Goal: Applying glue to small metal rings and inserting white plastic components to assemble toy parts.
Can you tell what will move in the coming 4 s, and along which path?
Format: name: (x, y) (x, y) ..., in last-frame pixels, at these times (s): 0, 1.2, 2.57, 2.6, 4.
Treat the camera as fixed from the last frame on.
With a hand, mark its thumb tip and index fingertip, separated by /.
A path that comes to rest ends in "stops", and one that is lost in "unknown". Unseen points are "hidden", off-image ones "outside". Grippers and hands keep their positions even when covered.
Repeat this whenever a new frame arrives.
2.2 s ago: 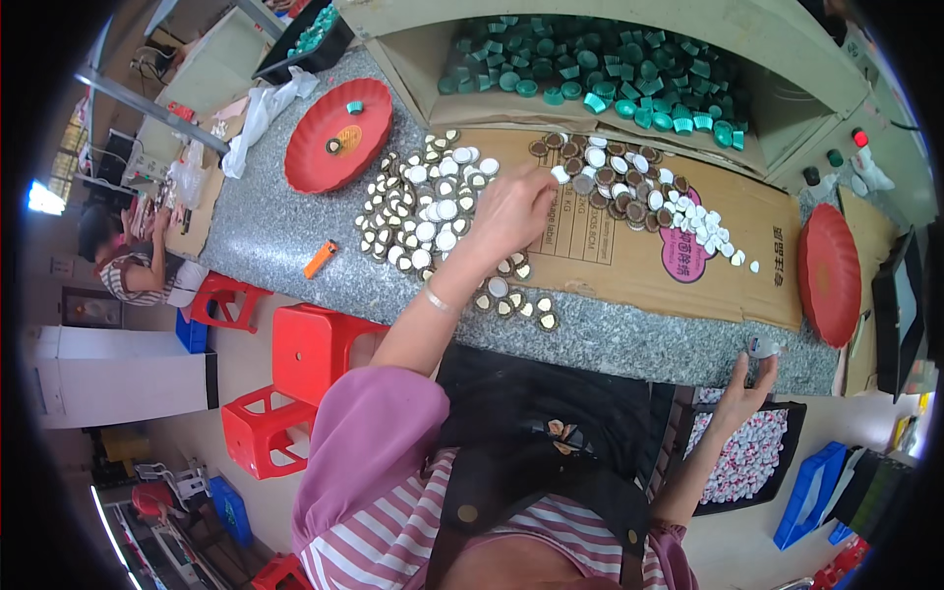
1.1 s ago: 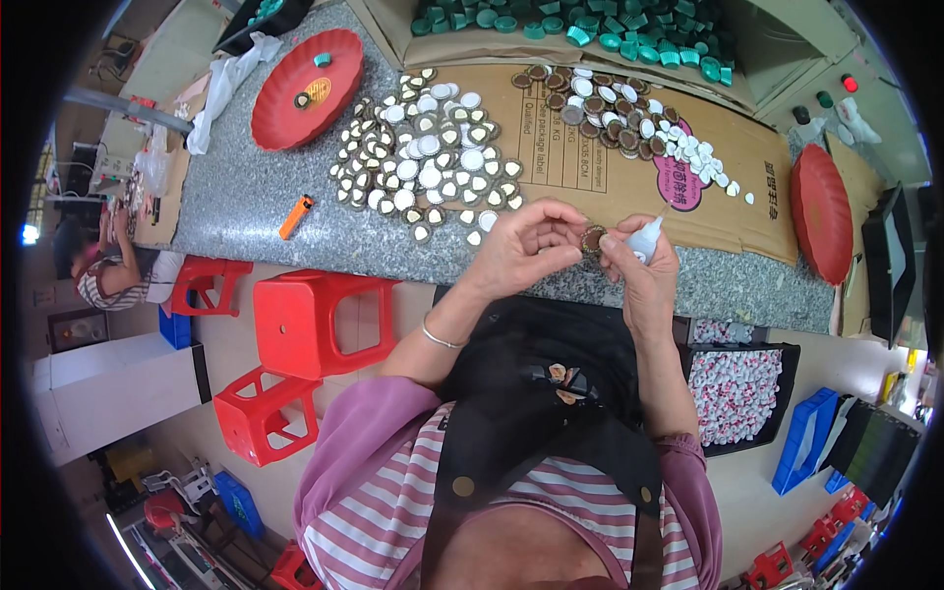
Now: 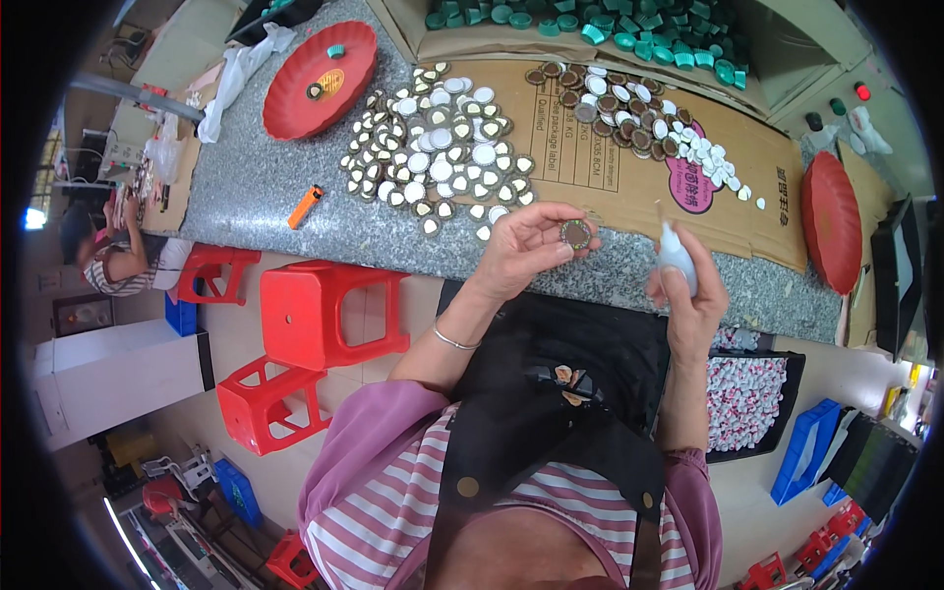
small glue bottle: (676, 261) (649, 268) stops
left hand: (568, 250)/(580, 214) (566, 234)/(585, 206) (558, 230)/(579, 204) (558, 229)/(578, 204) (562, 237)/(587, 215)
right hand: (661, 272)/(676, 228) (633, 279)/(654, 252) stops

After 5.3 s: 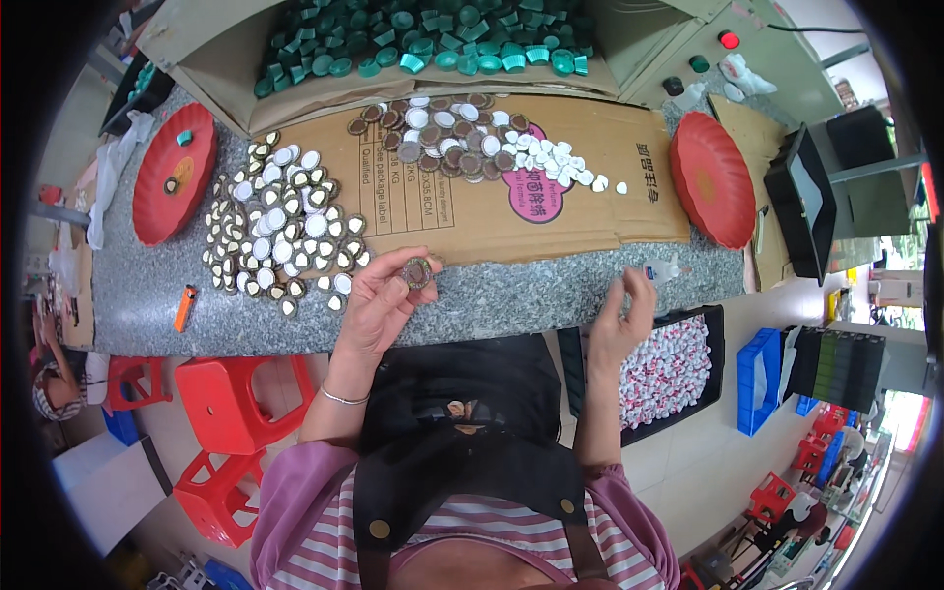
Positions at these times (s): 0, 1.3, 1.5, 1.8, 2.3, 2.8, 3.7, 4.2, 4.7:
round bronze metal ring: (417, 271) (422, 280) (426, 282) (426, 279) (431, 279) (436, 283) (438, 289) stops
small white plastic insert: (621, 187) (519, 234) (504, 245) (478, 267) (437, 284) (436, 285) (434, 289) stops
left hand: (398, 283)/(419, 249) (409, 292)/(423, 258) (416, 295)/(428, 259) (414, 294)/(427, 257) (425, 297)/(431, 258) (433, 301)/(436, 264) (434, 306)/(437, 266) (438, 310)/(443, 274) (441, 311)/(448, 277)
right hand: (616, 284)/(629, 270) (530, 235)/(525, 225) (531, 231)/(527, 226) (494, 270)/(490, 254) (455, 283)/(449, 271) (451, 284)/(447, 274) (453, 285)/(447, 279) (452, 292)/(451, 285) (451, 294)/(458, 282)

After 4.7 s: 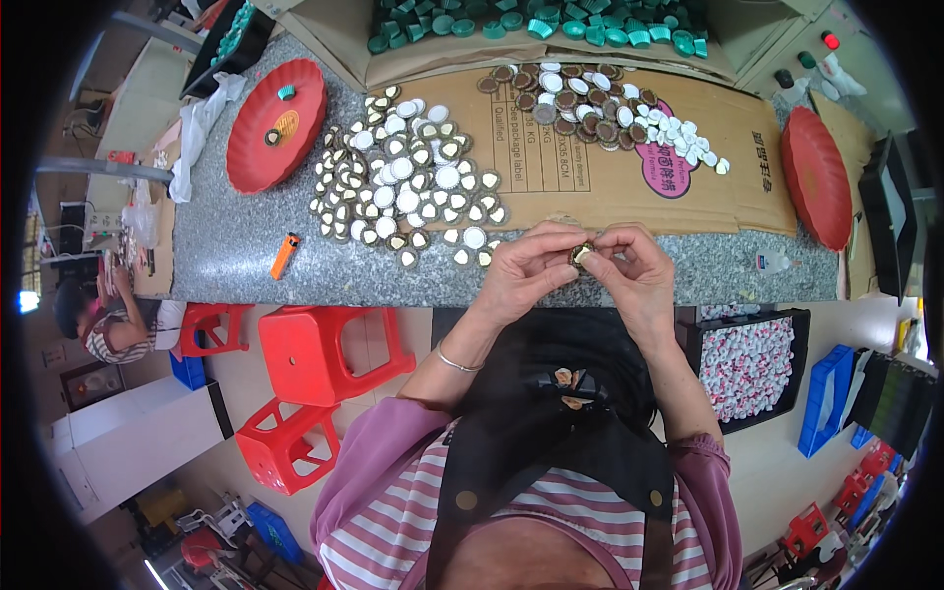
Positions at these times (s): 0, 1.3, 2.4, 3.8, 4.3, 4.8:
round bronze metal ring: (581, 254) (583, 243) (580, 250) (566, 245) (549, 265) (530, 273)
left hand: (574, 276)/(586, 241) (568, 251)/(579, 232) (569, 257)/(581, 239) (554, 253)/(561, 241) (548, 273)/(552, 261) (529, 279)/(535, 269)
right hand: (585, 259)/(594, 248) (584, 250)/(587, 245) (585, 254)/(589, 249) (575, 254)/(566, 240) (563, 274)/(559, 258) (607, 302)/(604, 293)

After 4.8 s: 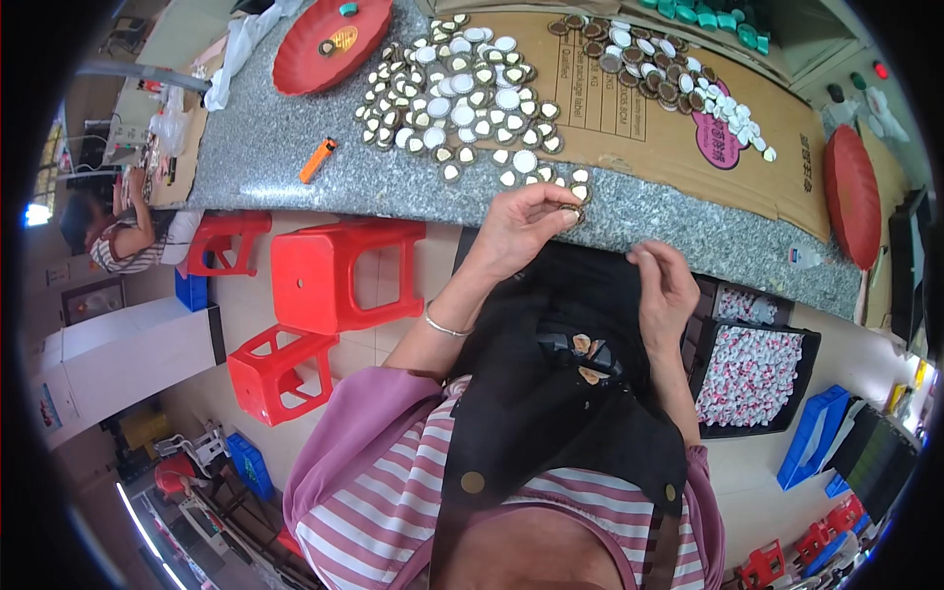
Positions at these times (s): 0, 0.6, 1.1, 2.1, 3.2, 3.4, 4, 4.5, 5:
small glue bottle: (802, 257) (802, 257) (808, 259) (658, 182) (657, 174) (698, 192) (705, 198) (688, 198) (690, 197)
round bronze metal ring: (571, 211) (560, 176) (560, 175) hidden hidden hidden hidden hidden hidden
round bronze metal ring: (558, 27) (558, 27) (556, 26) (623, 179) (606, 171) (595, 166) (599, 164) (607, 170) (608, 175)
left hand: (572, 214)/(579, 204) (553, 171)/(557, 163) (549, 41)/(550, 33) (608, 186)/(620, 158) (598, 187)/(611, 147) (585, 174)/(601, 142) (587, 171)/(600, 140) (595, 177)/(610, 148) (597, 182)/(614, 153)
right hand: (645, 254)/(644, 245) (782, 271)/(821, 286) (794, 255)/(805, 250) (629, 183)/(636, 165) (637, 182)/(645, 149) (678, 208)/(708, 162) (691, 221)/(710, 193) (670, 224)/(693, 192) (670, 221)/(693, 189)

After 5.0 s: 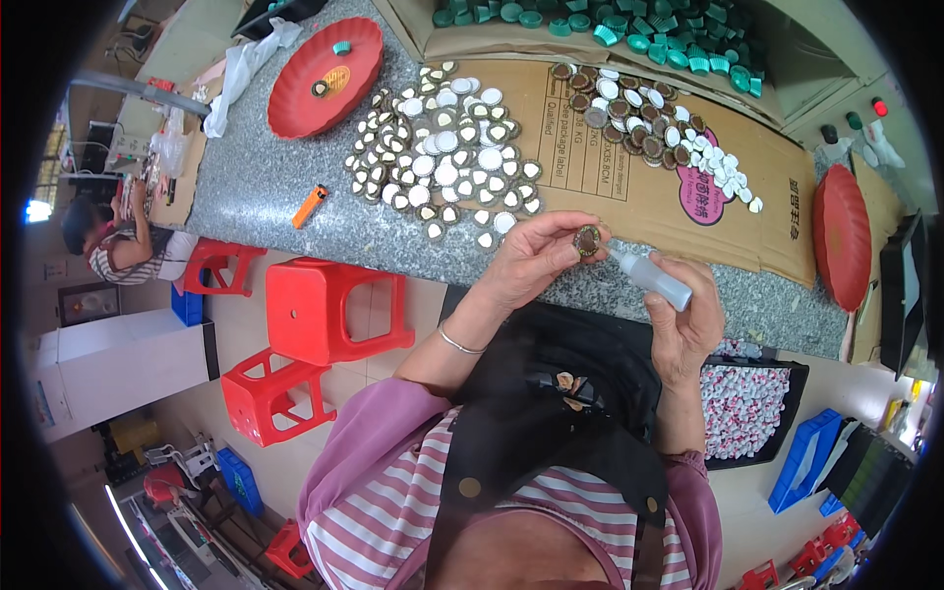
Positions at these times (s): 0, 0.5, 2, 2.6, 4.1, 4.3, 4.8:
small glue bottle: (656, 280) (659, 280) (649, 287) (656, 290) (696, 313) (675, 308) (666, 303)
right hand: (641, 292)/(667, 261) (645, 292)/(669, 260) (637, 299)/(660, 270) (644, 301)/(666, 271) (674, 317)/(705, 300) (654, 311)/(684, 290) (644, 308)/(673, 287)

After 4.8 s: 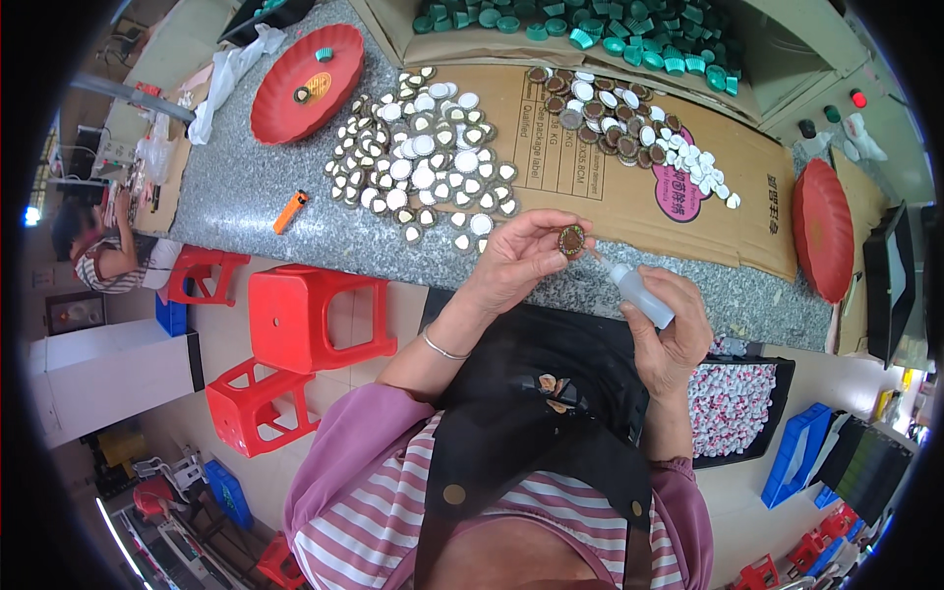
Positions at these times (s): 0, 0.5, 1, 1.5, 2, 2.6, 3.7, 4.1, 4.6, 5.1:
small glue bottle: (642, 295) (639, 293) (670, 298) (766, 312) stops
small white plastic insert: (733, 201) (733, 201) (733, 201) (733, 201) (733, 201) hidden (622, 251) (584, 246) stops
right hand: (621, 303)/(649, 280) (621, 301)/(645, 280) (657, 309)/(689, 292) (753, 299)/(770, 300) (728, 242)/(738, 236) (713, 197)/(714, 193) (625, 253)/(624, 241) (591, 247)/(588, 235) (587, 247)/(585, 237) (583, 253)/(587, 245)

